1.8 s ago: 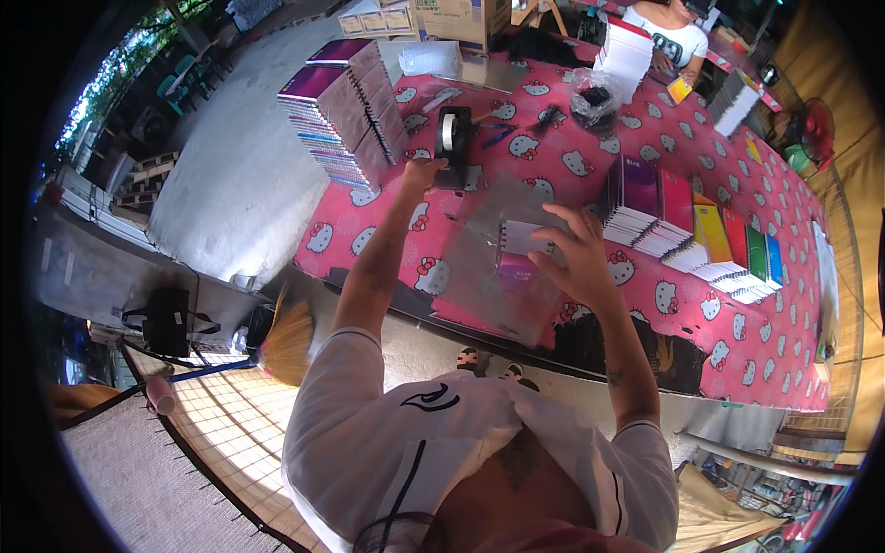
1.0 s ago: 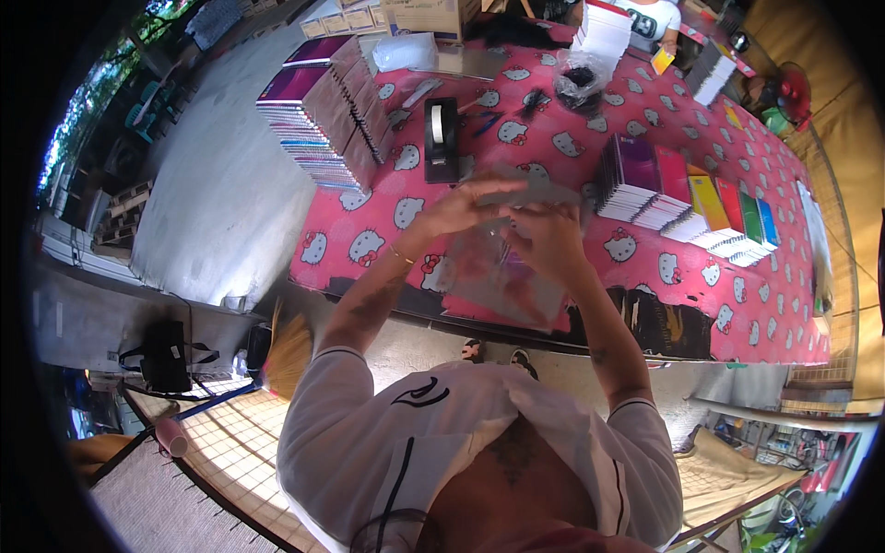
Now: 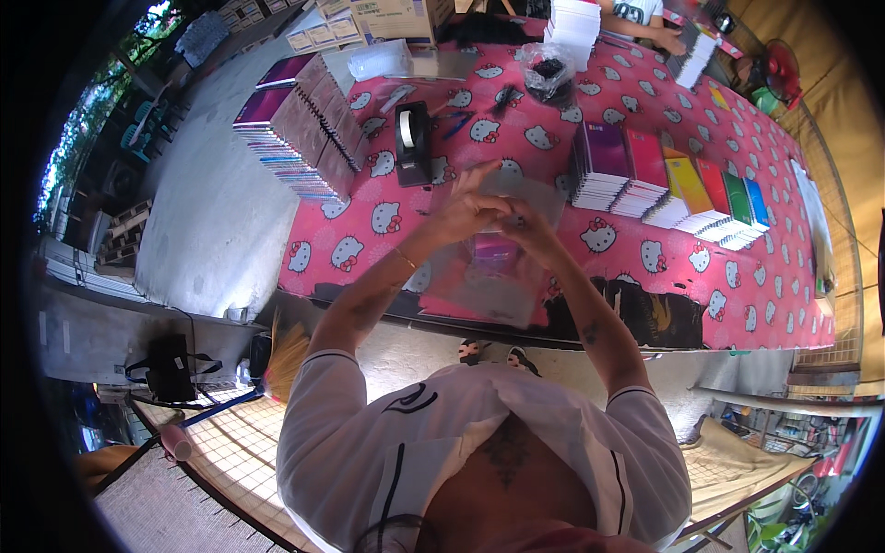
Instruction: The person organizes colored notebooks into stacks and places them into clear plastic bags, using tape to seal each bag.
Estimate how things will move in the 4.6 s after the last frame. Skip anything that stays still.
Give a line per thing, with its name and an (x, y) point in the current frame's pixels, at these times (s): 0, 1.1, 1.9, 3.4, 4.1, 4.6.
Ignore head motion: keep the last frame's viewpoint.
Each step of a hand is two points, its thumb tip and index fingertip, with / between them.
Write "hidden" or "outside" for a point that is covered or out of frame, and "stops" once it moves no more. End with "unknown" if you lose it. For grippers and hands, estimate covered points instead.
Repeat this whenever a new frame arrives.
plastic-wrapped notebook pack with purple cover: (495, 245) (492, 243) (486, 232) (508, 222) (508, 241) (506, 249)
left hand: (499, 211)/(507, 196) (487, 214)/(488, 182) (391, 170)/(391, 171) (497, 250)/(480, 209) (403, 183)/(401, 184) (481, 224)/(489, 220)
right hand: (498, 228)/(496, 199) (502, 214)/(510, 184) (493, 210)/(503, 190) (519, 232)/(507, 224) (492, 258)/(502, 242) (521, 214)/(525, 198)

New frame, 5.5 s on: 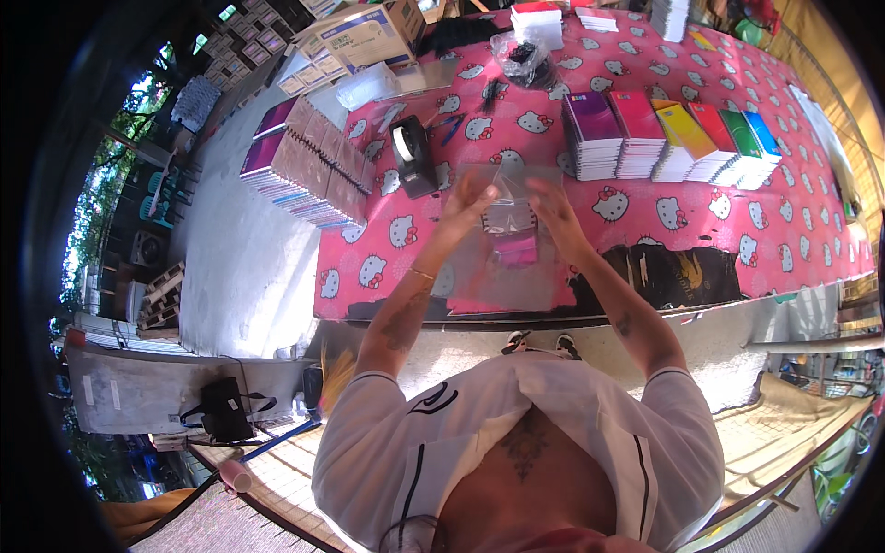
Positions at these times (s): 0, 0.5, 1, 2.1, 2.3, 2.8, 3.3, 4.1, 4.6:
plastic-wrapped notebook pack with purple cover: (512, 231) (516, 245) (515, 245) (511, 237) (515, 236) (510, 235) (458, 250) (345, 241) (345, 241)
left hand: (503, 195)/(493, 172) (500, 240)/(506, 216) (501, 233)/(501, 219) (407, 181)/(408, 183) (411, 189)/(409, 191) (499, 209)/(499, 209) (452, 258)/(429, 242) (463, 187)/(446, 172) (746, 159)/(751, 148)
right hand: (521, 213)/(518, 198) (521, 240)/(512, 207) (517, 236)/(515, 223) (522, 218)/(523, 193) (521, 219)/(521, 194) (516, 213)/(516, 189) (553, 180)/(544, 179) (705, 203)/(714, 191) (777, 178)/(776, 162)

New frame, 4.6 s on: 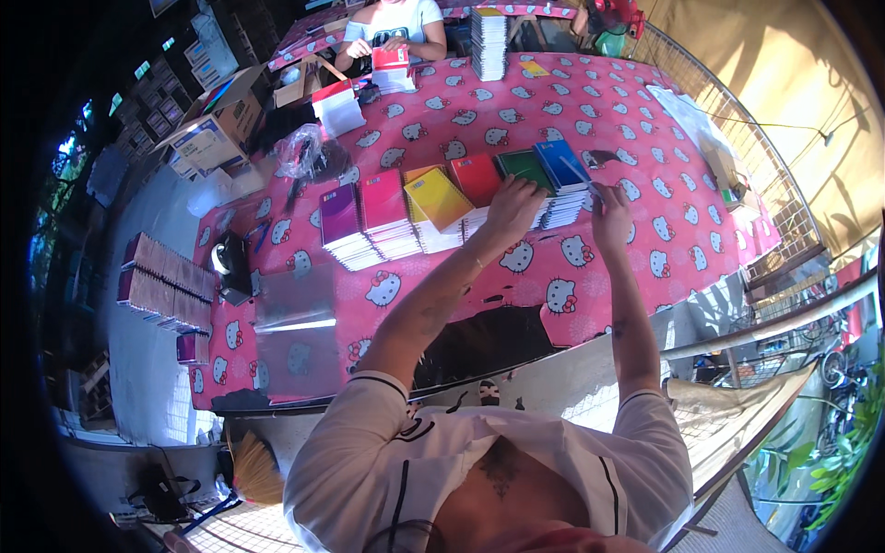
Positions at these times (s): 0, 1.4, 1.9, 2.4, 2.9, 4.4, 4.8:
bundle of assorted colored spiral notebooks: hidden (508, 302) (507, 310) (501, 308) (495, 308) (423, 316) (431, 319)
left hand: (535, 202)/(543, 186) (408, 221)/(407, 197) (512, 278)/(498, 270) (485, 272)/(498, 252) (335, 216)/(312, 228) (432, 346)/(411, 307) (437, 344)/(407, 294)
right hand: (597, 206)/(593, 188) (533, 238)/(528, 221) (577, 195)/(573, 172) (525, 303)/(522, 289) (521, 276)/(517, 262) (449, 327)/(452, 283) (421, 343)/(446, 287)

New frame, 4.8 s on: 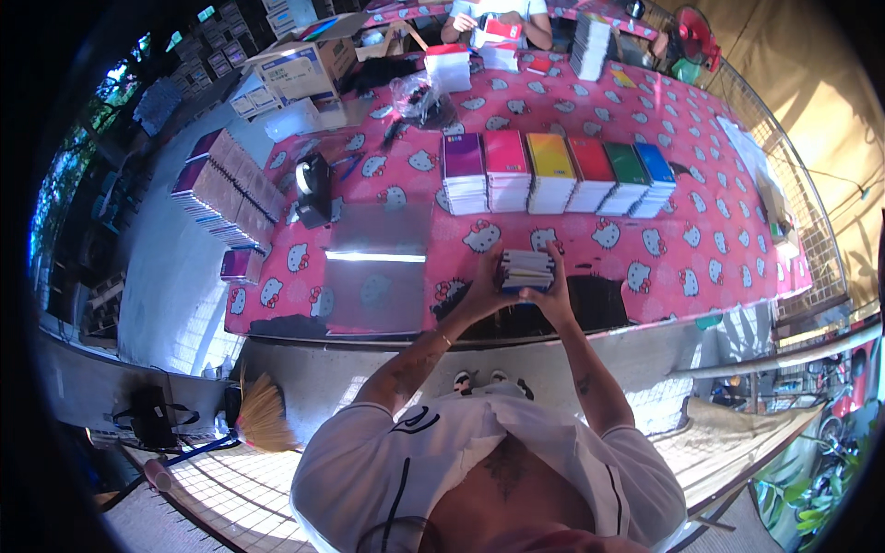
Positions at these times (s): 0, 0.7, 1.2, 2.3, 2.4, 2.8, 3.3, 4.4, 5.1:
bundle of assorted colored spiral notebooks: (527, 271) (518, 275) (501, 271) (396, 252) stops
clear plastic wrapping sheet: (376, 267) (376, 267) (376, 267) (376, 267) (376, 267) (376, 267) (370, 279) (381, 242) (378, 237)
left hand: (526, 297)/(504, 245) (512, 296)/(502, 238) (496, 281)/(472, 248) (379, 234)/(369, 248) (368, 233)/(366, 247) (365, 263)/(364, 264) (362, 302)/(364, 296) (395, 210)/(395, 209) (394, 223)/(398, 219)
right hand: (516, 291)/(545, 244) (508, 298)/(527, 261) (499, 291)/(517, 249) (429, 250)/(429, 253) (431, 248)/(430, 251) (429, 273)/(428, 271) (413, 304)/(415, 298) (376, 288)/(375, 259) (380, 285)/(377, 258)

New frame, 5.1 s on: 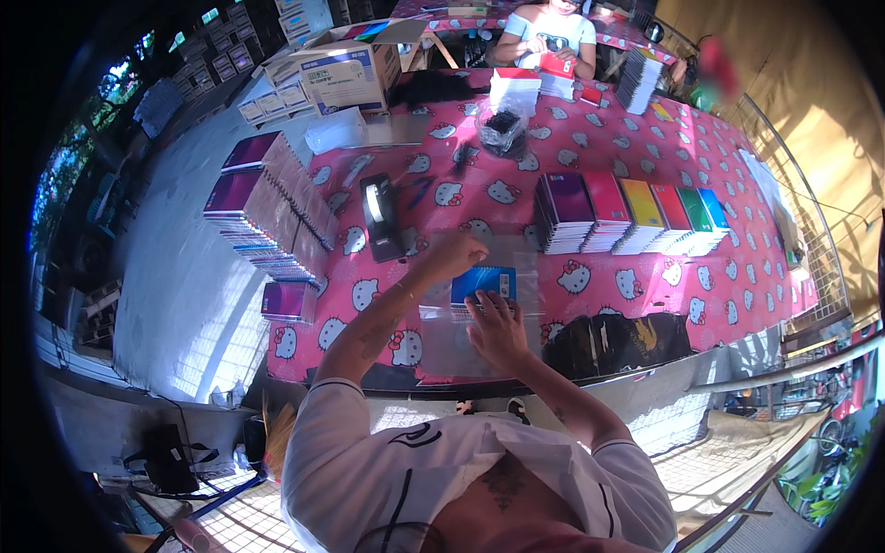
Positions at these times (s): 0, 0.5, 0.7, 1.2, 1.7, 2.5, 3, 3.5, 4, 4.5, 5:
clear plastic wrapping sheet: (484, 281) (482, 295) (480, 296) (479, 294) (477, 291) (481, 291) (480, 291) (490, 295) (478, 299) (491, 284) (488, 298)
left hand: (479, 260)/(481, 255) (478, 298)/(479, 290) (475, 301)/(479, 286) (412, 276)/(402, 263) (378, 251)/(377, 251) (480, 303)/(463, 301) (447, 304)/(442, 284) (372, 233)/(372, 235) (422, 267)/(423, 261) (465, 273)/(473, 269) (497, 270)/(484, 227)
right hand: (473, 329)/(471, 300) (471, 327)/(470, 299) (489, 304)/(497, 271) (499, 319)/(494, 287) (496, 319)/(495, 291) (481, 307)/(484, 275) (517, 241)/(502, 259) (478, 306)/(477, 281) (472, 306)/(476, 285) (530, 268)/(524, 259) (492, 285)/(492, 249)

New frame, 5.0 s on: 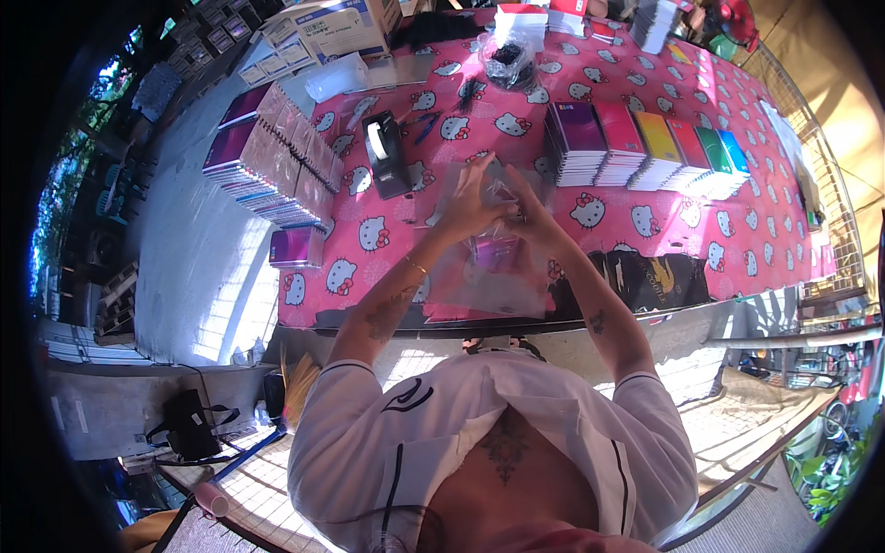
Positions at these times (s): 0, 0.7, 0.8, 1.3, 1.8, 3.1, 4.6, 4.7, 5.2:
left hand: (505, 200)/(490, 157) (490, 230)/(489, 208) (492, 224)/(487, 203) (379, 168)/(364, 167) (381, 190)/(374, 191) (477, 244)/(457, 214) (475, 219)/(482, 212) (485, 219)/(491, 213) (504, 208)/(475, 164)
right hand: (500, 215)/(501, 179) (506, 232)/(500, 211) (504, 228)/(500, 202) (500, 217)/(505, 198) (504, 217)/(509, 200) (499, 244)/(506, 209) (552, 213)/(546, 210) (522, 231)/(514, 220) (504, 223)/(500, 193)

